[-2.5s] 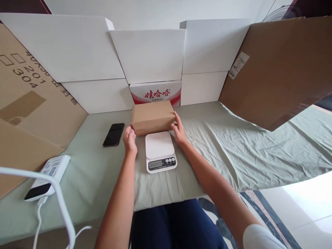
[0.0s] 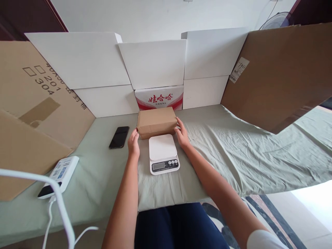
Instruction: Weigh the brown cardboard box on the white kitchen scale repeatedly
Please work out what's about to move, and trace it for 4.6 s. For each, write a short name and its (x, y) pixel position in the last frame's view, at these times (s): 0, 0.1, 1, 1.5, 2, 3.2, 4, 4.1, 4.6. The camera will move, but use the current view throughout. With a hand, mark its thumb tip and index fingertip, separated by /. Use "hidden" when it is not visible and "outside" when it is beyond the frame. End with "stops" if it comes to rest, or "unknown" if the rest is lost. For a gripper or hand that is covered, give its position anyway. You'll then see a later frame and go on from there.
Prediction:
brown cardboard box: (157, 122) (157, 122) (159, 128) (162, 137) (162, 137) (161, 137) (162, 137) (161, 137) (158, 115)
left hand: (137, 133)/(138, 128) (137, 133)/(138, 128) (140, 155)/(131, 141) (141, 163)/(134, 149) (139, 161)/(132, 148) (137, 161)/(130, 147) (141, 161)/(134, 148) (141, 161)/(135, 148) (139, 135)/(134, 123)
right hand: (175, 127)/(176, 117) (175, 127)/(176, 117) (184, 145)/(187, 129) (186, 150)/(188, 134) (187, 149)/(189, 134) (189, 149)/(189, 133) (187, 149)/(188, 133) (187, 149)/(188, 133) (181, 126)/(181, 112)

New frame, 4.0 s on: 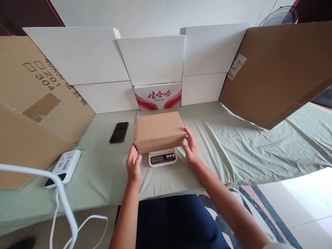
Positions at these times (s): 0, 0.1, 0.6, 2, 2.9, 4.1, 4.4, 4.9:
brown cardboard box: (160, 131) (160, 131) (156, 110) (157, 117) (159, 132) stops
left hand: (140, 154)/(134, 142) (140, 154)/(134, 142) (139, 130)/(134, 119) (141, 129)/(138, 121) (137, 157)/(131, 144) (139, 154)/(133, 141) (137, 155)/(129, 142) (139, 155)/(133, 142)
right hand: (183, 143)/(184, 128) (183, 143)/(184, 128) (178, 121)/(178, 108) (173, 122)/(174, 113) (183, 145)/(185, 129) (182, 143)/(183, 128) (185, 141)/(187, 126) (184, 142)/(184, 127)

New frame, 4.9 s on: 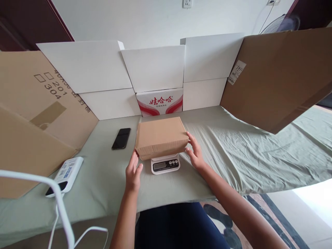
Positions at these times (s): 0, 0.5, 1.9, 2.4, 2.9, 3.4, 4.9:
brown cardboard box: (162, 138) (157, 117) (158, 123) (158, 123) (158, 123) (158, 122) (161, 137)
left hand: (142, 162)/(135, 148) (139, 138)/(134, 127) (143, 134)/(139, 127) (144, 134)/(140, 127) (144, 134)/(141, 127) (145, 133)/(142, 126) (142, 159)/(136, 147)
right hand: (187, 148)/(187, 133) (181, 129)/(182, 115) (174, 127)/(176, 118) (174, 127)/(176, 118) (174, 127)/(176, 118) (173, 128)/(176, 117) (182, 146)/(184, 131)

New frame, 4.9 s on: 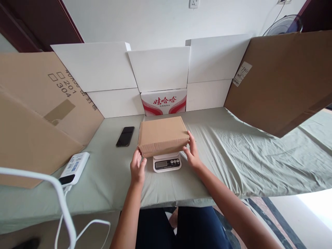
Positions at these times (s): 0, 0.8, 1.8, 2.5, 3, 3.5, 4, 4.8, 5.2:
brown cardboard box: (163, 136) (163, 135) (163, 136) (163, 136) (163, 136) (164, 117) (164, 120) stops
left hand: (145, 157)/(139, 145) (144, 155)/(139, 144) (143, 156)/(137, 144) (141, 155)/(137, 144) (143, 155)/(139, 144) (147, 135)/(144, 125) (150, 132)/(149, 125) (145, 131)/(141, 125) (144, 131)/(141, 125)
right hand: (184, 146)/(187, 131) (183, 144)/(185, 130) (189, 144)/(192, 130) (191, 142)/(191, 130) (188, 143)/(188, 131) (185, 127)/(187, 115) (178, 125)/(181, 116) (182, 123)/(186, 116) (181, 124)/(182, 116)

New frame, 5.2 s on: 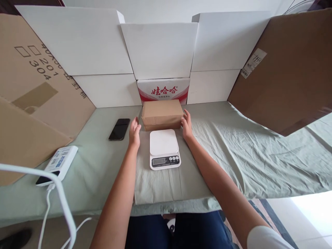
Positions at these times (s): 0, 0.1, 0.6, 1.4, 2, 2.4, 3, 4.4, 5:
brown cardboard box: (162, 115) (162, 115) (162, 115) (161, 113) (164, 129) stops
left hand: (140, 124)/(137, 117) (141, 124)/(137, 117) (143, 125)/(140, 117) (147, 125)/(145, 117) (141, 155)/(136, 140) (140, 153)/(135, 139) (139, 152)/(134, 139) (137, 153)/(133, 140) (134, 152)/(130, 138)
right hand: (182, 117)/(184, 110) (182, 117)/(183, 110) (183, 116)/(183, 109) (182, 117)/(181, 108) (190, 143)/(192, 125) (189, 142)/(189, 126) (193, 141)/(194, 125) (193, 139)/(190, 124) (196, 138)/(191, 123)

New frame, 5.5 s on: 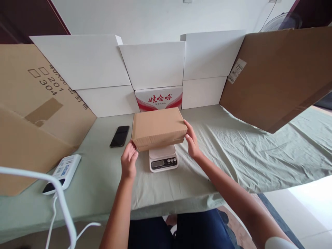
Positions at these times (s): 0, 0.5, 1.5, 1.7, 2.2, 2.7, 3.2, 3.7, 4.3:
brown cardboard box: (159, 128) (154, 118) (158, 120) (158, 120) (157, 119) (158, 118) (160, 135) stops
left hand: (137, 152)/(133, 140) (139, 130)/(138, 124) (136, 131)/(134, 123) (139, 131)/(138, 124) (141, 131)/(140, 124) (135, 139)/(132, 128) (134, 162)/(133, 150) (136, 162)/(133, 149) (137, 162)/(131, 147)
right hand: (187, 135)/(183, 123) (173, 119)/(172, 111) (178, 120)/(178, 113) (176, 120)/(176, 113) (174, 121)/(174, 112) (180, 132)/(182, 116) (185, 145)/(186, 130) (185, 144)/(185, 130) (183, 149)/(186, 130)

